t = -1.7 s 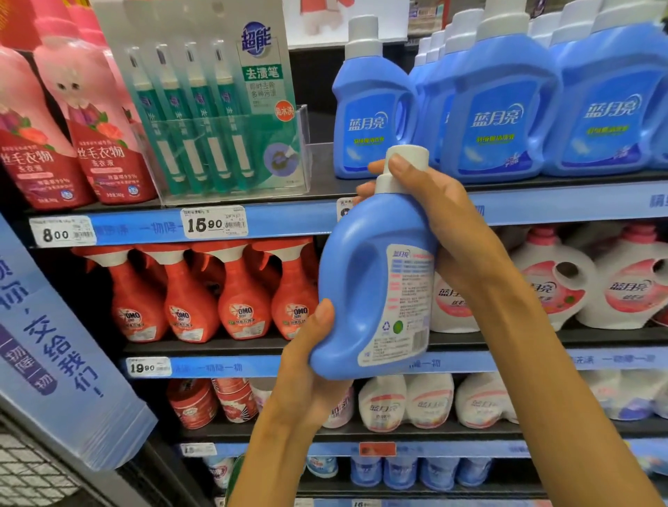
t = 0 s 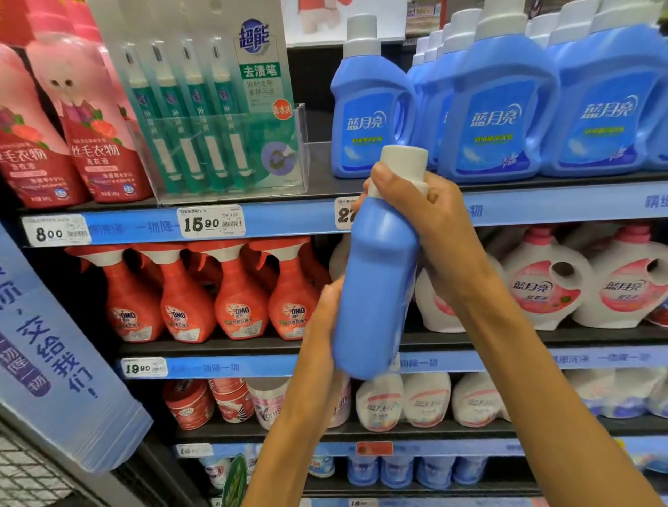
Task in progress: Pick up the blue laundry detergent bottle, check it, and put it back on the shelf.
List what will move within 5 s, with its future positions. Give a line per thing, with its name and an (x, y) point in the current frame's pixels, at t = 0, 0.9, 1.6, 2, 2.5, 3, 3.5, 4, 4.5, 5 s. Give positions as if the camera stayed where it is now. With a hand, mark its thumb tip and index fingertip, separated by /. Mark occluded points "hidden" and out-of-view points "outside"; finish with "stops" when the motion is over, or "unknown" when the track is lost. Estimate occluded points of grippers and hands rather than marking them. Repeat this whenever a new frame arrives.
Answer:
blue laundry detergent bottle: (378, 274) (382, 283) (385, 272) (382, 259) (381, 212) (387, 106) (375, 114) stops
blue laundry detergent bottle: (497, 105) (497, 105) (497, 105) (497, 105) (497, 105) (497, 105) (497, 105) (497, 105) (497, 105) (513, 108)
left hand: (359, 282)/(385, 275) (358, 292)/(381, 289) (321, 258)/(375, 260) (368, 292)/(378, 272) (352, 251)/(346, 213) (363, 142)/(361, 120) (350, 136)/(336, 119) (344, 146)/(331, 100) (486, 148)/(466, 102) (493, 143)/(458, 117)
right hand: (372, 173)/(366, 195) (353, 186)/(355, 216) (384, 191)/(371, 216) (392, 185)/(365, 192) (419, 172)/(404, 135) (414, 72)/(422, 31) (400, 93)/(408, 58) (410, 101)/(428, 61) (534, 81)/(558, 48) (561, 85)/(566, 47)

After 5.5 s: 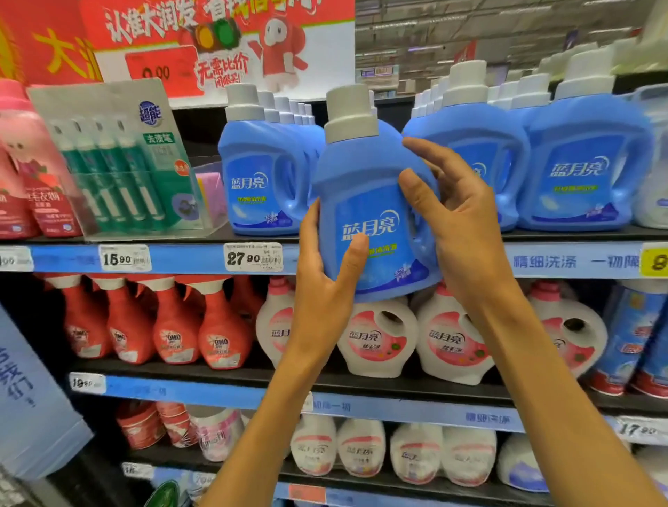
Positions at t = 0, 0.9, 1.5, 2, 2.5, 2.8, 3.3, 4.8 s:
blue laundry detergent bottle: (373, 209) (376, 290) (346, 298) (346, 296) (369, 305) (355, 308) (363, 294) (380, 314)
left hand: (359, 233)/(331, 195) (336, 291)/(370, 303) (340, 346)/(362, 320) (305, 301)/(340, 311) (336, 320)/(352, 298) (373, 366)/(373, 327) (331, 319)/(351, 313) (350, 322)/(364, 313)
right hand: (399, 174)/(400, 145) (395, 192)/(349, 205) (376, 195)/(351, 207) (357, 218)/(347, 215) (366, 222)/(358, 226) (355, 217)/(341, 233) (374, 235)/(374, 213) (407, 237)/(378, 246)

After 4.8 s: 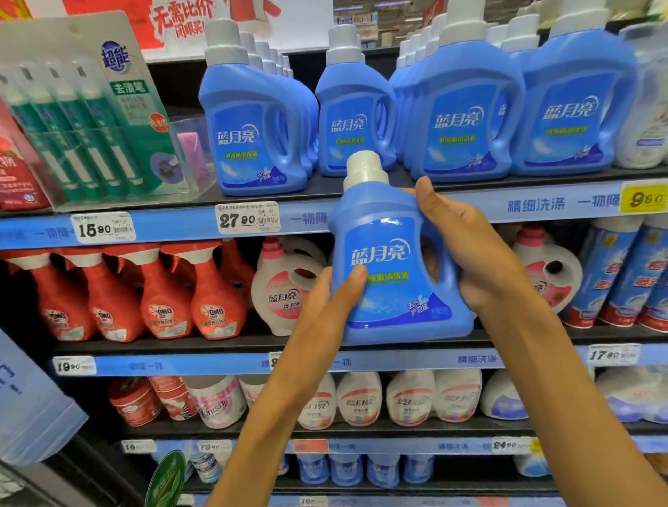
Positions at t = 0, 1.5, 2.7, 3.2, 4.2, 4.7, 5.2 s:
blue laundry detergent bottle: (391, 259) (360, 120) stops
blue laundry detergent bottle: (466, 110) (466, 110) (466, 110) (466, 110) (504, 110) (550, 165) (549, 219)
left hand: (364, 269)/(370, 264) (336, 134)/(329, 121) (337, 167)/(313, 136) (384, 158)/(380, 118) (485, 156)/(444, 106) (534, 187)/(514, 174) (500, 189)/(529, 192)
right hand: (415, 182)/(383, 194) (390, 82)/(391, 60) (381, 126)/(402, 73) (490, 80)/(507, 39) (535, 89)/(539, 62) (601, 120)/(571, 114) (634, 128)/(546, 138)

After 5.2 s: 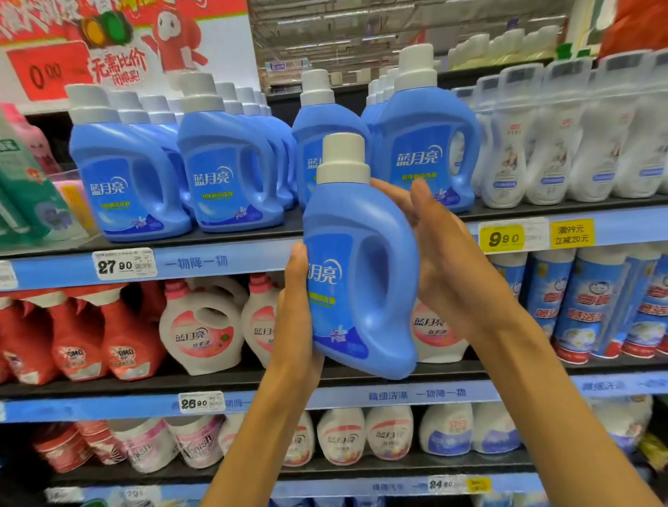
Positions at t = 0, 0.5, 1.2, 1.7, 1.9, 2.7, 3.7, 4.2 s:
blue laundry detergent bottle: (358, 270) (372, 292) (372, 300) (371, 305) (368, 294) (364, 287) (360, 297) (343, 251)
left hand: (308, 242)/(353, 241) (348, 273)/(366, 270) (355, 325)/(373, 307) (326, 298)/(360, 309) (334, 295)/(340, 271) (334, 286)/(365, 282) (323, 286)/(364, 293) (320, 301)/(326, 267)
right hand: (393, 190)/(353, 192) (371, 189)/(361, 204) (366, 209)/(355, 218) (360, 206)/(340, 206) (355, 189)/(349, 209) (336, 169)/(352, 227) (349, 210)/(339, 236) (335, 222)/(336, 169)

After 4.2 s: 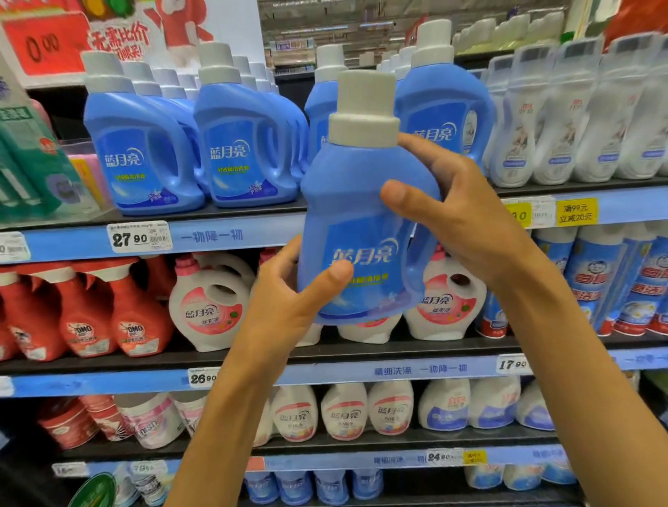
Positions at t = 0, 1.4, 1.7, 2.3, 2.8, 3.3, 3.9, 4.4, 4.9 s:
blue laundry detergent bottle: (365, 220) (393, 280) (380, 250) (362, 241) (374, 247) (339, 137) stops
left hand: (348, 263)/(349, 234) (353, 267)/(360, 264) (426, 328)/(350, 227) (329, 250)/(368, 240) (371, 267)/(365, 256) (317, 154)/(308, 151) (324, 157)/(312, 163) (333, 173)/(292, 141) (343, 178)/(311, 142)
right hand: (365, 186)/(362, 138) (389, 147)/(363, 177) (376, 139)/(363, 173) (382, 140)/(358, 156) (394, 140)/(353, 163) (380, 101)/(366, 90) (368, 105)/(369, 80) (363, 132)/(373, 84) (384, 120)/(408, 66)

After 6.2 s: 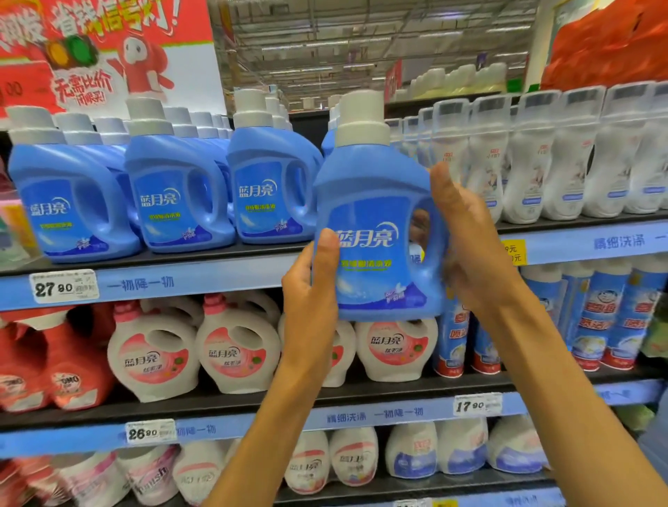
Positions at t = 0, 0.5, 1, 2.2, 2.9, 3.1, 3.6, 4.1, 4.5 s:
blue laundry detergent bottle: (376, 225) (338, 275) (344, 314) (448, 312) (465, 298) (451, 305) (418, 294) (427, 299) (429, 282)
left hand: (338, 228)/(366, 233) (295, 264)/(342, 275) (295, 292)/(350, 315) (398, 308)/(432, 315) (445, 314)/(469, 303) (407, 297)/(442, 293) (386, 284)/(419, 292) (428, 314)/(422, 300) (425, 318)/(398, 264)
right hand: (422, 165)/(387, 165) (346, 204)/(338, 181) (377, 200)/(346, 228) (468, 212)/(416, 223) (462, 181)/(429, 229) (442, 203)/(424, 235) (432, 220)/(403, 234) (430, 240)/(415, 237) (450, 249)/(441, 203)

